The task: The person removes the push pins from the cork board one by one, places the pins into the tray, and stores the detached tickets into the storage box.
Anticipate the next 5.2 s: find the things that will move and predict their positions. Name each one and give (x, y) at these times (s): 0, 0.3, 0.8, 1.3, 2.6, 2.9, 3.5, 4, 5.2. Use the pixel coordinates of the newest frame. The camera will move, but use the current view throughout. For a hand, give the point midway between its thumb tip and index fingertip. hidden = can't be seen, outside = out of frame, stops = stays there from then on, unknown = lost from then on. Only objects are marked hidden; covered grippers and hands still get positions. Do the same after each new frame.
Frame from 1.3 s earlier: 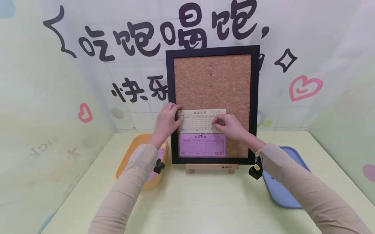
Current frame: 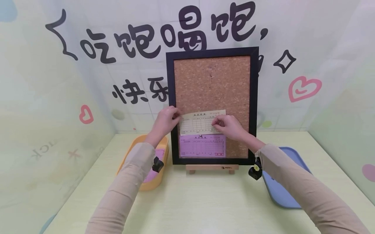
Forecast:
cream paper ticket: (203, 122) (203, 122) (202, 116) (197, 119) (165, 132) (154, 135) (146, 144) (144, 153) (148, 157)
left hand: (176, 116) (176, 116) (173, 112) (167, 117) (134, 136) (126, 141) (116, 151) (117, 161) (127, 165)
right hand: (208, 126) (208, 127) (213, 127) (221, 134) (251, 153) (260, 158) (268, 166) (268, 170) (266, 175)

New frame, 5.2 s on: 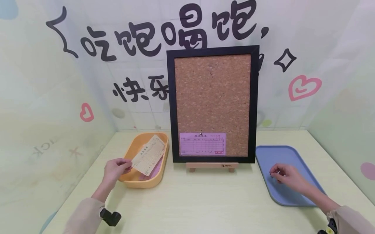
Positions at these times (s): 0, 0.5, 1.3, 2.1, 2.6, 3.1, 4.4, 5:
cream paper ticket: (148, 155) (152, 155) (152, 158) (153, 160) stops
left hand: (127, 163) (134, 162) (135, 168) (136, 168) (137, 167) (150, 156) (173, 142) (173, 141)
right hand: (265, 174) (265, 174) (267, 175) (270, 178) (271, 173) (262, 164) (217, 150) (205, 138)

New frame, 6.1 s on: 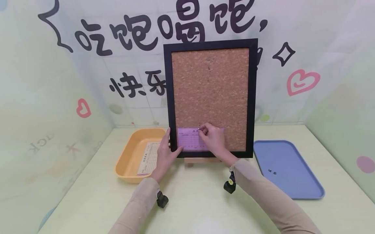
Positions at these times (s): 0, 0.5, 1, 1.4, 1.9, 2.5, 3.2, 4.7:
left hand: (171, 137) (171, 137) (171, 137) (171, 137) (171, 137) (171, 137) (171, 137) (175, 130)
right hand: (195, 130) (195, 130) (194, 130) (195, 131) (194, 130) (194, 130) (195, 133) (206, 139)

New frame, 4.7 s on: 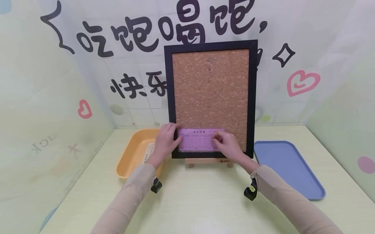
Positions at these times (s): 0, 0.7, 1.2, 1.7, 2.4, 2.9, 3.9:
pink paper ticket: (201, 140) (201, 140) (201, 140) (201, 140) (201, 139) (189, 136) (148, 142)
left hand: (176, 131) (180, 132) (180, 133) (178, 133) (176, 134) (162, 135) (122, 149)
right hand: (207, 139) (207, 140) (206, 141) (206, 141) (211, 145) (222, 148) (256, 155)

